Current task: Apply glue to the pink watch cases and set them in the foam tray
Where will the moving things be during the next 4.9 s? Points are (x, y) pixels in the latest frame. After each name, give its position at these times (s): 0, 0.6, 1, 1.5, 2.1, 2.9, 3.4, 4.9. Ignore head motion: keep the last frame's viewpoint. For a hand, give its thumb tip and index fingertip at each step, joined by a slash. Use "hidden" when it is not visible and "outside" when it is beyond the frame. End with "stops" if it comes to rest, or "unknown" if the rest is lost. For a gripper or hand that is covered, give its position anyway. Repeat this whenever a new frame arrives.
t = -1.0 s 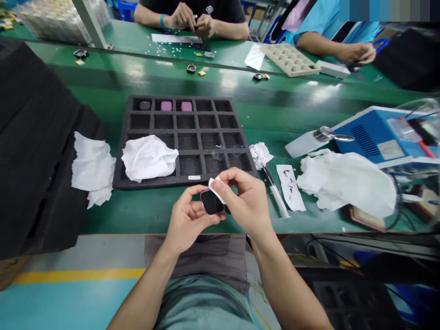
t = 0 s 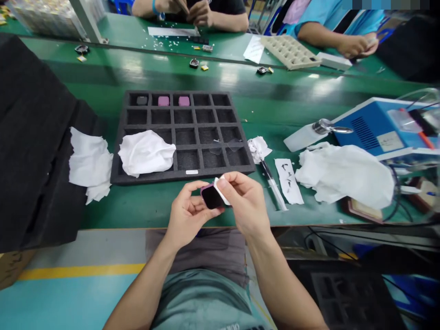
pink smartwatch case with black screen: (212, 196) (213, 196) (214, 199) (213, 197) (213, 199) (209, 197) (208, 196) (199, 189)
small white wipe: (221, 190) (224, 194) (221, 189) (216, 207) (226, 210) (217, 203) (218, 205) (208, 191)
left hand: (225, 212)/(208, 189) (226, 215)/(210, 189) (226, 215)/(212, 189) (229, 219)/(213, 194) (222, 212)/(209, 192) (227, 219)/(209, 192) (213, 204)/(207, 189) (192, 183)/(205, 191)
right hand: (220, 187)/(221, 193) (220, 187)/(222, 194) (216, 181)/(219, 187) (219, 201)/(217, 207) (219, 202)/(221, 207) (220, 201)/(219, 208) (220, 201)/(219, 205) (209, 187)/(207, 192)

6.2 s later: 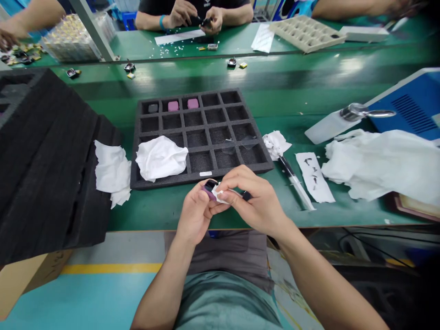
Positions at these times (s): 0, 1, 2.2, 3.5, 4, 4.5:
pink smartwatch case with black screen: (210, 189) (234, 203) (231, 200) (236, 203) (233, 196) (233, 194)
small white wipe: (219, 194) (234, 187) (235, 190) (236, 188) (235, 189) (234, 205)
left hand: (208, 189)/(218, 185) (247, 227)/(234, 186) (243, 216)/(234, 180) (245, 216)/(237, 189) (240, 206)/(236, 182) (245, 214)/(235, 185)
right hand: (222, 191)/(219, 195) (235, 179)/(236, 185) (234, 185)/(233, 185) (235, 184)/(235, 186) (237, 186)/(237, 189) (234, 197)/(234, 201)

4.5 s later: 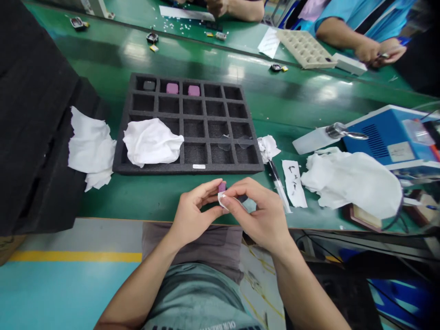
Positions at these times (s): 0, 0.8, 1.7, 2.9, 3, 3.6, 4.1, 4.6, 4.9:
small white wipe: (223, 200) (231, 178) (216, 197) (223, 186) (222, 181) (241, 179) (219, 187) (230, 199) (260, 190)
left hand: (231, 210)/(224, 181) (229, 214)/(219, 184) (225, 206)/(221, 183) (231, 206)/(216, 184) (231, 207)/(217, 185) (231, 208)/(219, 186) (230, 211)/(223, 191) (232, 210)/(221, 185) (232, 209)/(220, 185)
right hand: (223, 192)/(223, 197) (230, 170)/(232, 174) (217, 193)/(215, 196) (223, 179)/(221, 185) (222, 172)/(220, 178) (246, 174)/(246, 179) (219, 180)/(218, 186) (232, 200)/(232, 202) (262, 191)/(264, 195)

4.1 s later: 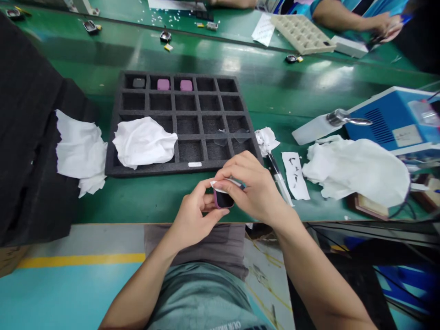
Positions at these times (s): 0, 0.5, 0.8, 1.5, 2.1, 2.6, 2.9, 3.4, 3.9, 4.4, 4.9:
pink smartwatch case with black screen: (223, 196) (221, 192) (220, 192) (216, 190) (218, 195) (202, 188) (197, 180) (199, 181) (199, 183) (204, 187) (202, 190)
small white wipe: (217, 186) (229, 198) (260, 187) (243, 164) (244, 177) (240, 184) (282, 156) (345, 111) (231, 174) (225, 177) (225, 193)
left hand: (230, 210)/(222, 190) (232, 209)/(220, 184) (232, 208)/(218, 184) (220, 199)/(211, 183) (213, 203)/(216, 195) (218, 204)/(201, 180) (211, 191)/(195, 169) (210, 196)/(204, 169) (209, 194)/(207, 171) (213, 204)/(207, 170) (213, 197)/(205, 171)
right hand: (217, 179)/(216, 185) (231, 198)/(231, 200) (262, 188)/(265, 191) (245, 157)/(245, 165) (248, 169)/(248, 178) (245, 181)/(245, 187) (297, 138)/(283, 151) (332, 106)/(336, 116) (236, 167)/(235, 171) (227, 172)/(226, 179) (225, 187)/(223, 192)

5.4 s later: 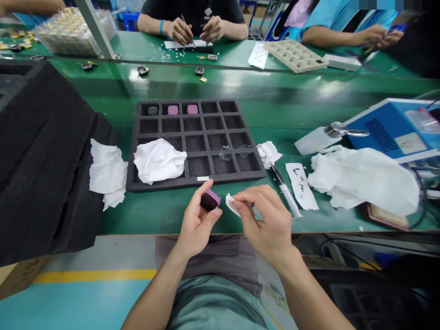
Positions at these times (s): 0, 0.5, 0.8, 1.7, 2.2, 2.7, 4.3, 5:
small white wipe: (232, 204) (235, 192) (205, 164) stops
clear protective screen film: (225, 153) (225, 153) (222, 154) (218, 198) (218, 199) (219, 198) hidden hidden
right hand: (235, 200)/(234, 204) (240, 188)/(237, 193) (227, 155)/(222, 151) (218, 193)/(226, 200) (217, 192)/(225, 199) (216, 192)/(224, 196) outside (243, 208)/(259, 178)

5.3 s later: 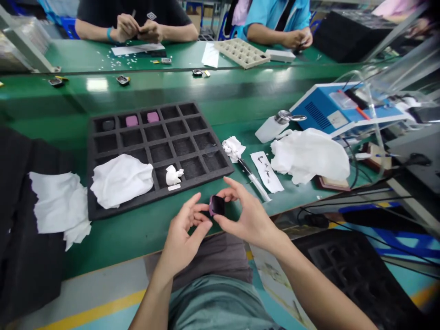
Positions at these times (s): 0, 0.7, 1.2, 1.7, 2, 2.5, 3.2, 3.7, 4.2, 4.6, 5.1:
small white wipe: (174, 175) (174, 175) (193, 165) (202, 161) (197, 153) (198, 149) (181, 158) (173, 163) (159, 172) (168, 163) (165, 162)
pink smartwatch case with glossy screen: (217, 206) (203, 211) (197, 206) (191, 204) (190, 204) (191, 207) (194, 210) stops
left hand: (207, 219)/(200, 195) (211, 227)/(198, 198) (203, 221)/(189, 196) (198, 217)/(183, 195) (198, 217)/(182, 195) (197, 220)/(183, 197) (196, 226)/(186, 200) stops
right hand: (217, 211)/(221, 176) (179, 177)/(171, 163) (192, 159)/(199, 161) (205, 163)/(207, 159) (210, 152)/(206, 152) (194, 135)/(197, 136) (173, 151)/(179, 144) (166, 150)/(174, 147) (168, 171)/(164, 174) (169, 155)/(168, 156) (173, 161)/(173, 164)

